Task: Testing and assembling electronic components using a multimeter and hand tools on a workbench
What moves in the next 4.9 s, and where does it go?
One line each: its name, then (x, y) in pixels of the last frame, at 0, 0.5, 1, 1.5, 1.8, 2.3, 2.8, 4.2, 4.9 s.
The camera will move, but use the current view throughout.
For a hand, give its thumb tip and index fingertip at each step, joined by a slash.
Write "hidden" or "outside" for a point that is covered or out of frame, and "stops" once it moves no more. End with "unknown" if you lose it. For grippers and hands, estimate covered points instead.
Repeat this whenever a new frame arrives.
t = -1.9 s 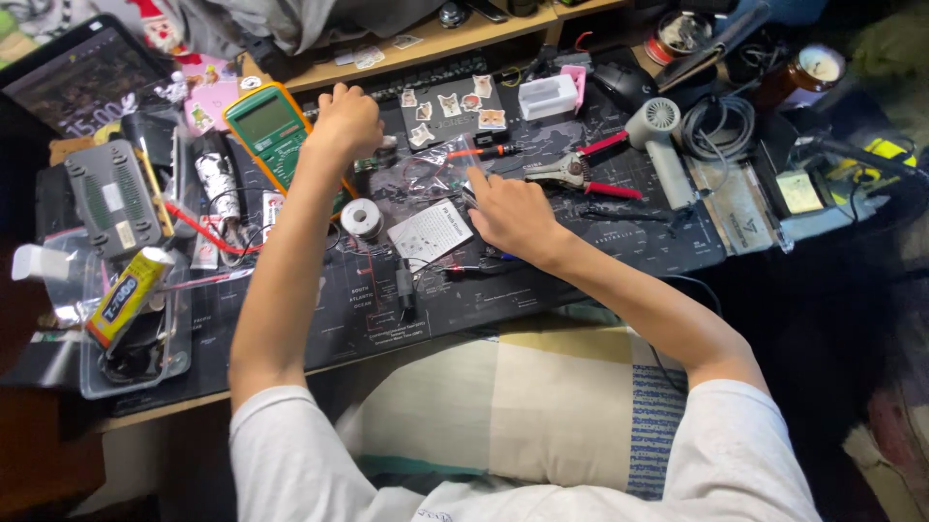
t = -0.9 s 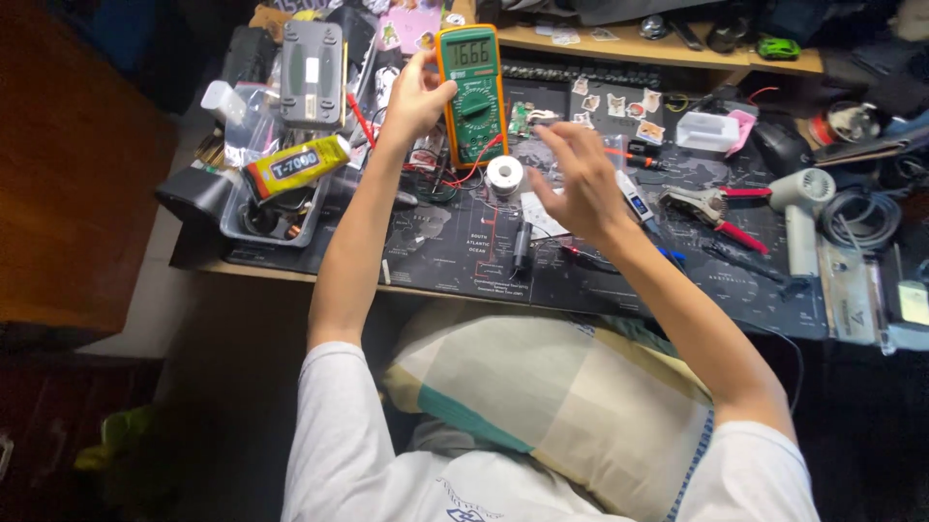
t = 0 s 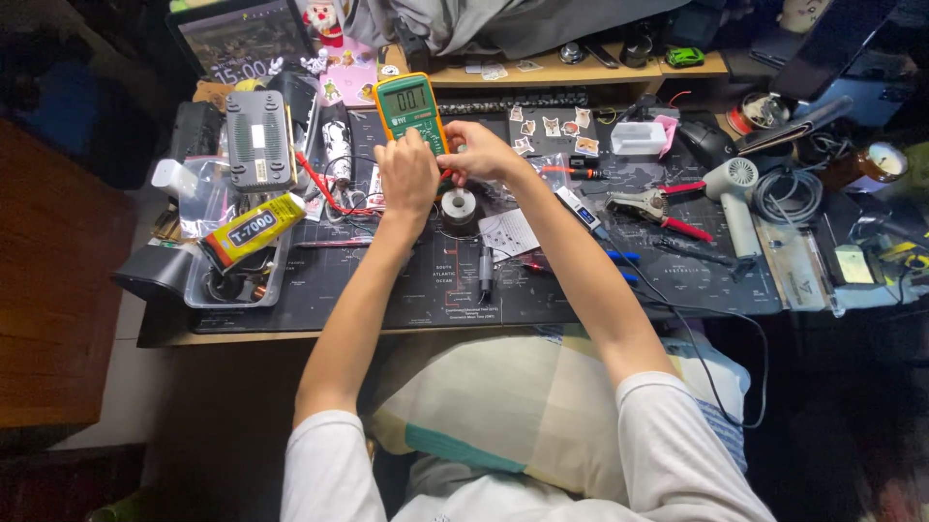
green and orange multimeter: (412, 128) (413, 129) (414, 123) (416, 123) (416, 130) (431, 132) stops
red test probe with lead: (311, 173) (311, 173) (311, 173) (311, 173) (311, 173) (311, 173) (311, 173) (311, 173) (339, 148)
long gray USB cable: (752, 322) (752, 322) (752, 322) (752, 322) (752, 322) (752, 322) (678, 347) (698, 297) (795, 237)
left hand: (428, 147)/(421, 146) (423, 147)/(421, 149) (424, 141)/(422, 142) (425, 140)/(419, 145) (421, 146)/(420, 146) (462, 217)/(460, 210) (521, 395)/(519, 360) (330, 162)/(298, 149) (344, 159)/(325, 136)
right hand: (435, 160)/(432, 139) (435, 160)/(430, 141) (436, 156)/(432, 137) (450, 138)/(452, 115) (552, 184)/(545, 169) (846, 286)/(839, 278) (684, 384)/(709, 323) (701, 314)/(687, 284) (671, 284)/(631, 237)

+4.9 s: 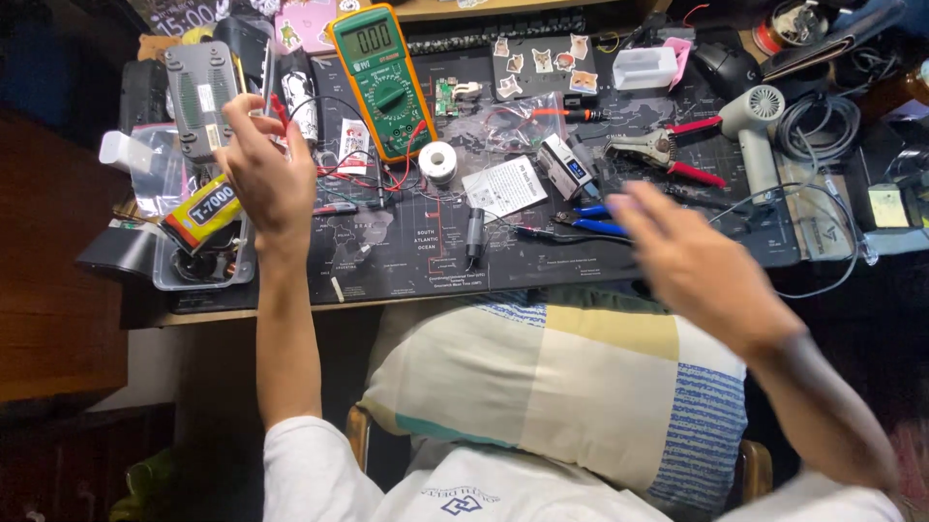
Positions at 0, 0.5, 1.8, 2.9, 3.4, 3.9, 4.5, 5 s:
red test probe with lead: (282, 115) (282, 179) (379, 245) (379, 218) (400, 190) (401, 195) (407, 199) (406, 201)
black test probe with lead: hidden (388, 185) (494, 136) (520, 274) (498, 300) (491, 274) stops
left hand: (293, 127)/(263, 103) (287, 175)/(279, 155) (433, 284)/(453, 271) (437, 215)/(457, 200) (459, 210)/(471, 206) (461, 262)/(474, 204) (469, 265)/(476, 206) (467, 269)/(477, 210)
right hand: (661, 251)/(617, 200) (392, 196)/(402, 188) (472, 134)/(473, 124) (504, 286)/(502, 286) (493, 304)/(488, 299) (493, 288)/(487, 282) stops

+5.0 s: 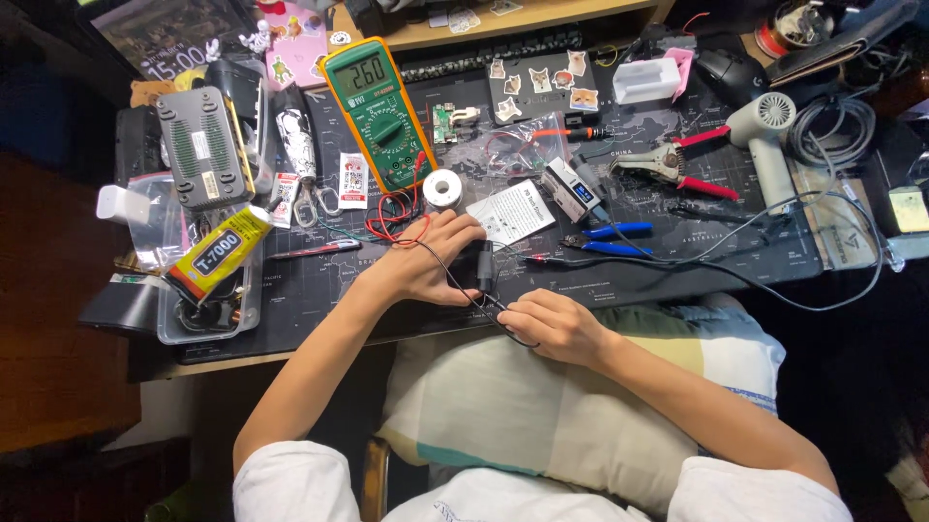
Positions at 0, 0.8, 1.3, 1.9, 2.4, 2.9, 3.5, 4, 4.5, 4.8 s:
black test probe with lead: (499, 306) (502, 308) (504, 308) (506, 310) (508, 312) (515, 305) (520, 298) (521, 293) (537, 292) (534, 290)
right hand: (510, 325)/(502, 319) (511, 322)/(503, 318) (511, 321)/(503, 318) (512, 322)/(504, 319) (514, 322)/(504, 320) (513, 320)/(506, 317) (511, 317)/(505, 314) (516, 316)/(506, 314) (511, 314)/(507, 290) (516, 326)/(517, 283)

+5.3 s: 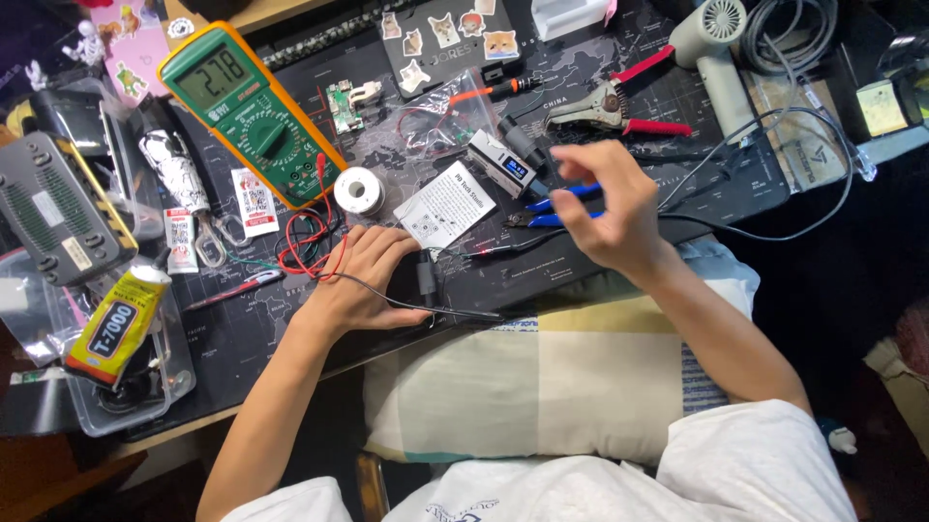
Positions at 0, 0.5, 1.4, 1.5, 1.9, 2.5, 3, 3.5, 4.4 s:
red test probe with lead: (325, 274) (325, 272) (329, 273) (327, 272) (329, 273) (318, 253) (315, 251) (318, 251) (328, 252)
USB tester with blue display: (502, 161) (499, 154) (431, 69) (432, 71) (437, 66) (448, 50) (457, 31) (457, 35) (456, 39)
long gray USB cable: (816, 113) (813, 118) (774, 133) stops
gray cylindrical battery: (427, 278) (427, 278) (427, 278) (427, 278) (427, 278) (433, 255) (432, 261) stops
left hand: (434, 307)/(417, 249) (430, 311)/(417, 249) (430, 313)/(416, 251) (429, 313)/(416, 250) (431, 310)/(418, 248) (437, 291)/(426, 225) (435, 298)/(429, 233) stops
right hand: (551, 190)/(553, 155) (503, 171)/(511, 147) (454, 73)/(443, 49) (454, 77)/(441, 51) (464, 68)/(454, 41) (463, 67)/(463, 32) (470, 50)/(475, 10) stops

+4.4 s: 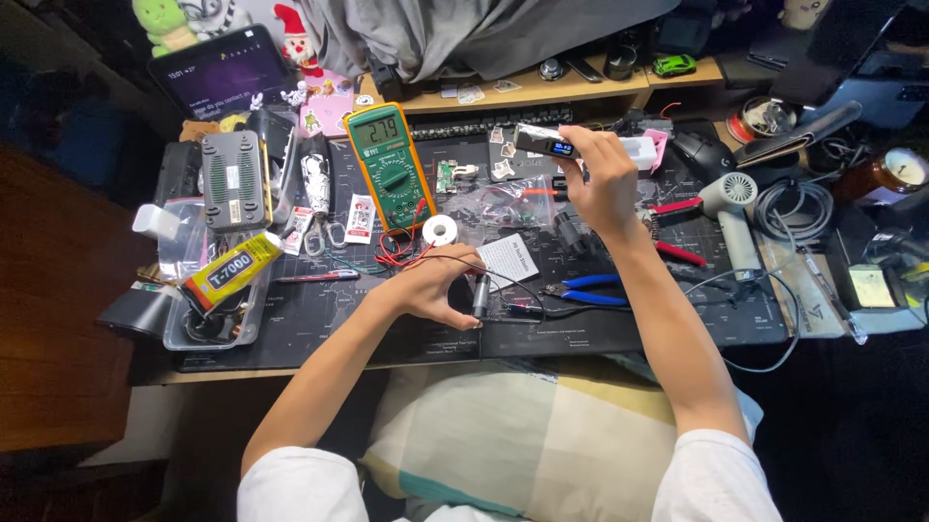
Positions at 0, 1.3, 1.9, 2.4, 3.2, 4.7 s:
right hand: (552, 152)/(560, 130) (550, 153)/(559, 130) (548, 156)/(555, 133) (545, 158)/(552, 134) (537, 165)/(546, 139) (542, 164)/(548, 140)

